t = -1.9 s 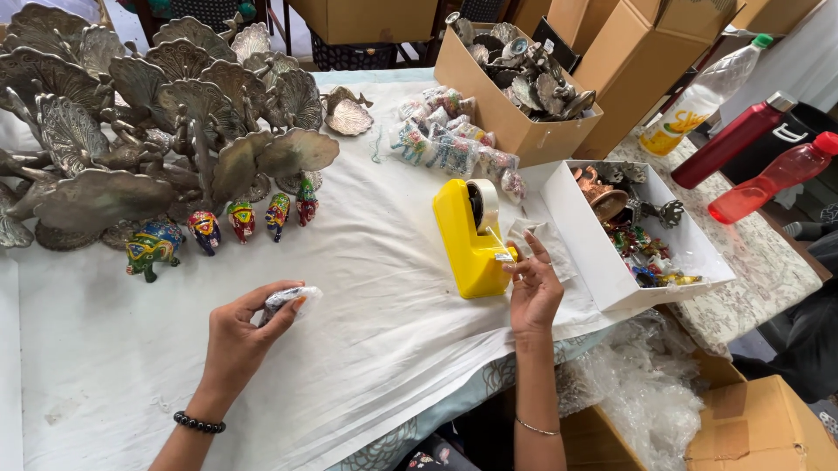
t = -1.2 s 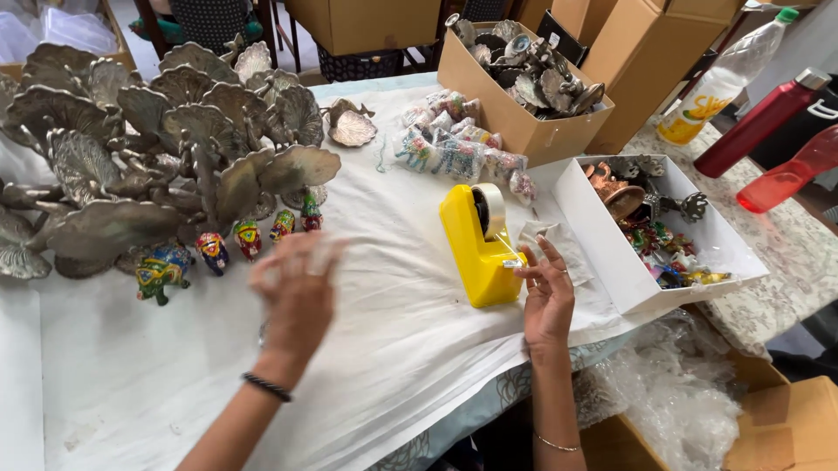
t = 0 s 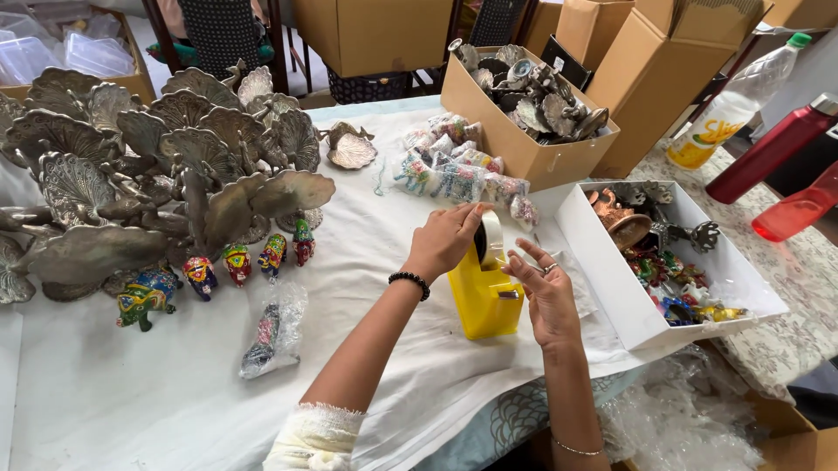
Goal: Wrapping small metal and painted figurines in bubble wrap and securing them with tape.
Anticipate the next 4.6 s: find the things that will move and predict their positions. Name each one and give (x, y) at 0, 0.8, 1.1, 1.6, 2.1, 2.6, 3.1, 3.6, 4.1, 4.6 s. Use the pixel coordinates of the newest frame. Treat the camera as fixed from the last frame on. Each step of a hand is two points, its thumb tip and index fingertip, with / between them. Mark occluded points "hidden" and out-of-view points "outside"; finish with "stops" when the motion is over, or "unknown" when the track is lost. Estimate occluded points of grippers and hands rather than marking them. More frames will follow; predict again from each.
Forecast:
left hand: (481, 214)/(490, 208) (474, 217)/(486, 210) (473, 218)/(484, 210) (490, 207)/(482, 215) (511, 232)/(483, 212) (508, 251)/(485, 210) (506, 263)/(485, 208) (497, 229)/(491, 204) (490, 277)/(484, 259) (491, 282)/(507, 271)
right hand: (516, 262)/(518, 244) (530, 244)/(533, 233) (532, 239)/(536, 230) (525, 266)/(526, 256) (518, 271)/(522, 254) (507, 273)/(512, 248) (498, 272)/(515, 242) (513, 266)/(541, 237) (526, 268)/(548, 241) (526, 268)/(539, 241)

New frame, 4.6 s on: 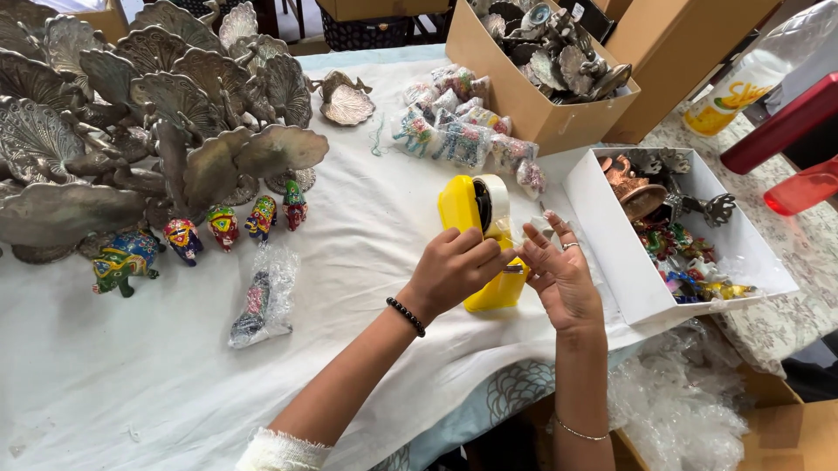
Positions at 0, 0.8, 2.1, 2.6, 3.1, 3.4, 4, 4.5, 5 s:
strip of clear tape: hidden (511, 247) (504, 260) (507, 266) stops
left hand: (498, 262)/(517, 250) (499, 263)/(507, 255) (502, 289)/(511, 280) (500, 296)/(511, 285) (498, 300)/(506, 291) (496, 304)/(497, 302) (481, 288)/(480, 280) (453, 250)/(469, 256) (441, 244)/(465, 260)
right hand: (535, 246)/(549, 217) (523, 255)/(527, 249) (523, 279)/(541, 285) (522, 284)/(543, 293) (518, 289)/(538, 300) (516, 286)/(531, 295) (514, 285)/(522, 291) stops

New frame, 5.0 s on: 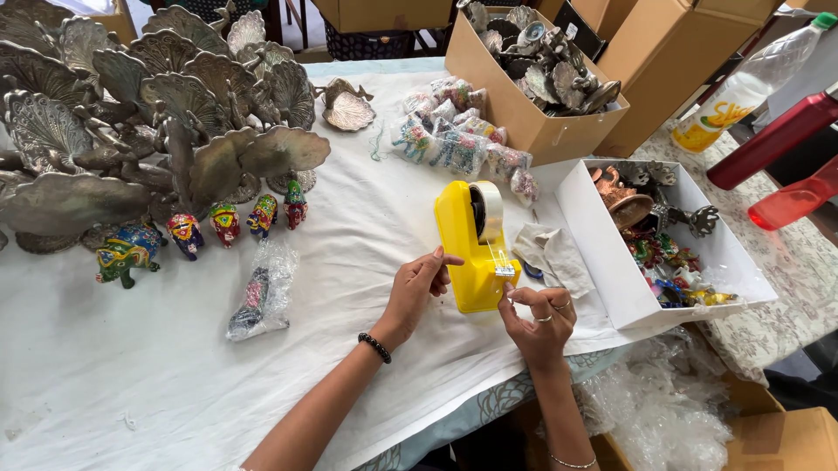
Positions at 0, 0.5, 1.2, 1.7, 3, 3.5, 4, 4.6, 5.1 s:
bubble-wrapped painted figurine: (262, 293) (262, 293) (262, 293) (262, 293) (290, 319) (282, 316) (282, 313) (277, 318) (280, 322)
strip of clear tape: (504, 276) (505, 277) (501, 317) (510, 303) (344, 251) (328, 268) (309, 284) (290, 294) (290, 297)
left hand: (437, 251)/(461, 267) (429, 245)/(458, 265) (426, 245)/(460, 267) (421, 263)/(428, 261) (319, 320)/(317, 298) (292, 297)/(292, 276) (283, 294)/(289, 278) stops
right hand: (507, 290)/(514, 296) (506, 289)/(514, 299) (501, 303)/(506, 308) (510, 300)/(516, 310) (346, 262)/(359, 210) (339, 275)/(350, 224) (322, 306)/(340, 258) (308, 334)/(322, 321) (308, 337)/(328, 302)

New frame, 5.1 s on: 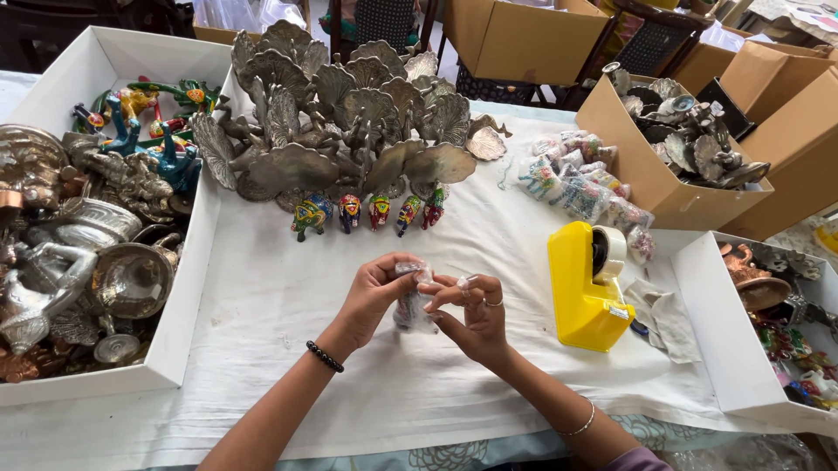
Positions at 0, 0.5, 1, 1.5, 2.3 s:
right hand: (432, 314)/(459, 287) (436, 295)/(460, 270) (462, 278)/(483, 258) (440, 292)/(439, 293) (431, 299)/(421, 292)

